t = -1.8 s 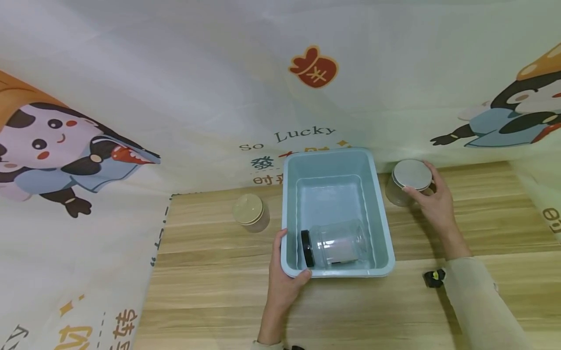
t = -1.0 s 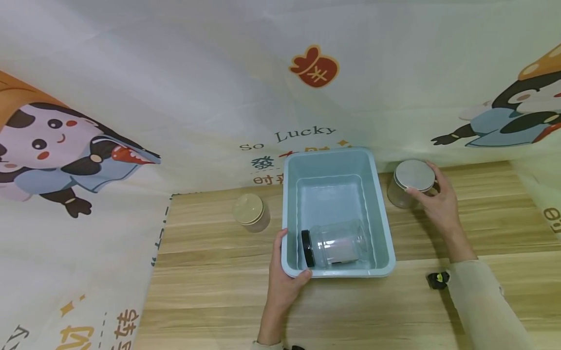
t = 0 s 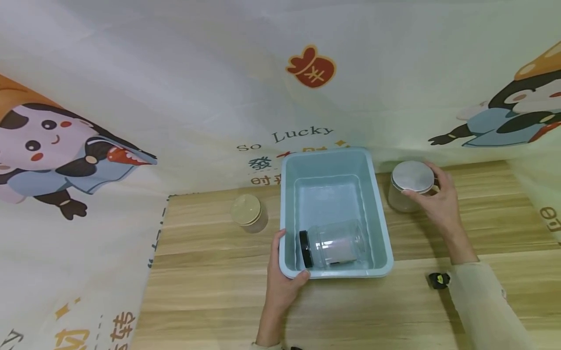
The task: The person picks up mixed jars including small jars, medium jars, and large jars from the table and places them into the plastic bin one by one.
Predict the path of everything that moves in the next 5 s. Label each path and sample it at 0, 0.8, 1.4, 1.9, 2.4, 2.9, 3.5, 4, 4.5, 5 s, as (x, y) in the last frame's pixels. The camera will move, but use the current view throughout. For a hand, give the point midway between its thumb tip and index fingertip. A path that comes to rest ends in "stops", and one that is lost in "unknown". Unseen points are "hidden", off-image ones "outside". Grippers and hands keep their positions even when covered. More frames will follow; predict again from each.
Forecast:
clear jar with silver lid: (408, 187) (411, 185) (413, 184) (412, 182) (412, 181) (408, 180) (406, 176) (405, 173) (403, 170) (389, 169)
right hand: (399, 176) (401, 175) (403, 174) (400, 172) (400, 171) (394, 170) (391, 166) (389, 163) (389, 162) (378, 165)

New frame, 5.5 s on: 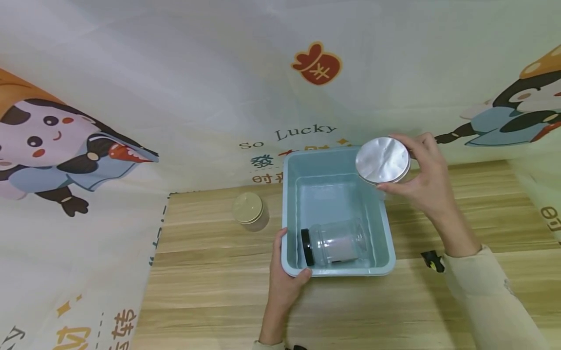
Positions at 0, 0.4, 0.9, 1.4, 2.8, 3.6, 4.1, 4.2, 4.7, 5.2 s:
clear jar with silver lid: (382, 166) (375, 166) (366, 165) (360, 168) (343, 178) (335, 184) (331, 189) (331, 190) (330, 194) (327, 197)
right hand: (370, 164) (362, 165) (354, 165) (345, 169) (324, 176) (314, 182) (308, 187) (306, 188) (303, 193) (300, 196)

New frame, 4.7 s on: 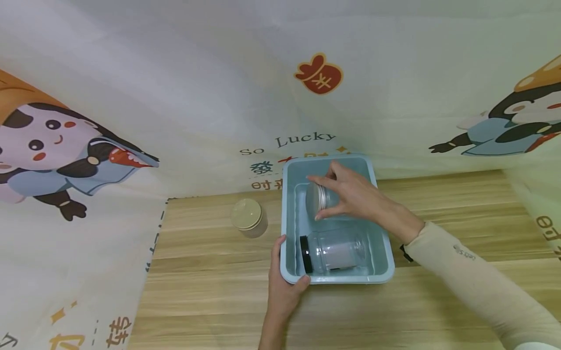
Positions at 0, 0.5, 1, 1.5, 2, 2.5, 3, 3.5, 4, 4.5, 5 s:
left hand: (291, 249) (291, 248) (291, 249) (291, 249) (291, 249) (291, 249) (281, 252) (278, 249) (266, 249) (261, 250) (251, 246)
right hand: (303, 198) (300, 202) (299, 206) (300, 211) (301, 212) (304, 211) (308, 208) (311, 206) (317, 203) (324, 202) (332, 200)

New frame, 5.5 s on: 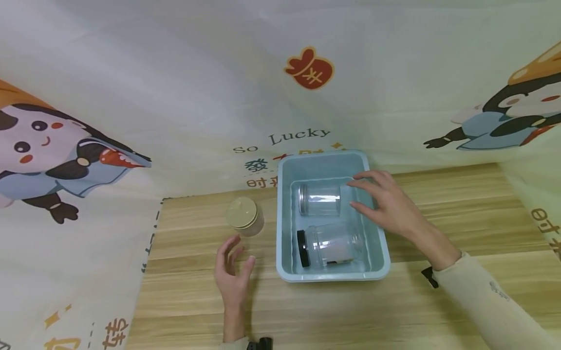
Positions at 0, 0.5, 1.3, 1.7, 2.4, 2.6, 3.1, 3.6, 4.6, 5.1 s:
left hand: (241, 242) (235, 239) (230, 232) (229, 230) (228, 224) (227, 222) (229, 220) (231, 218) (235, 213) (238, 210)
right hand: (338, 194) (347, 193) (350, 195) (352, 197) stops

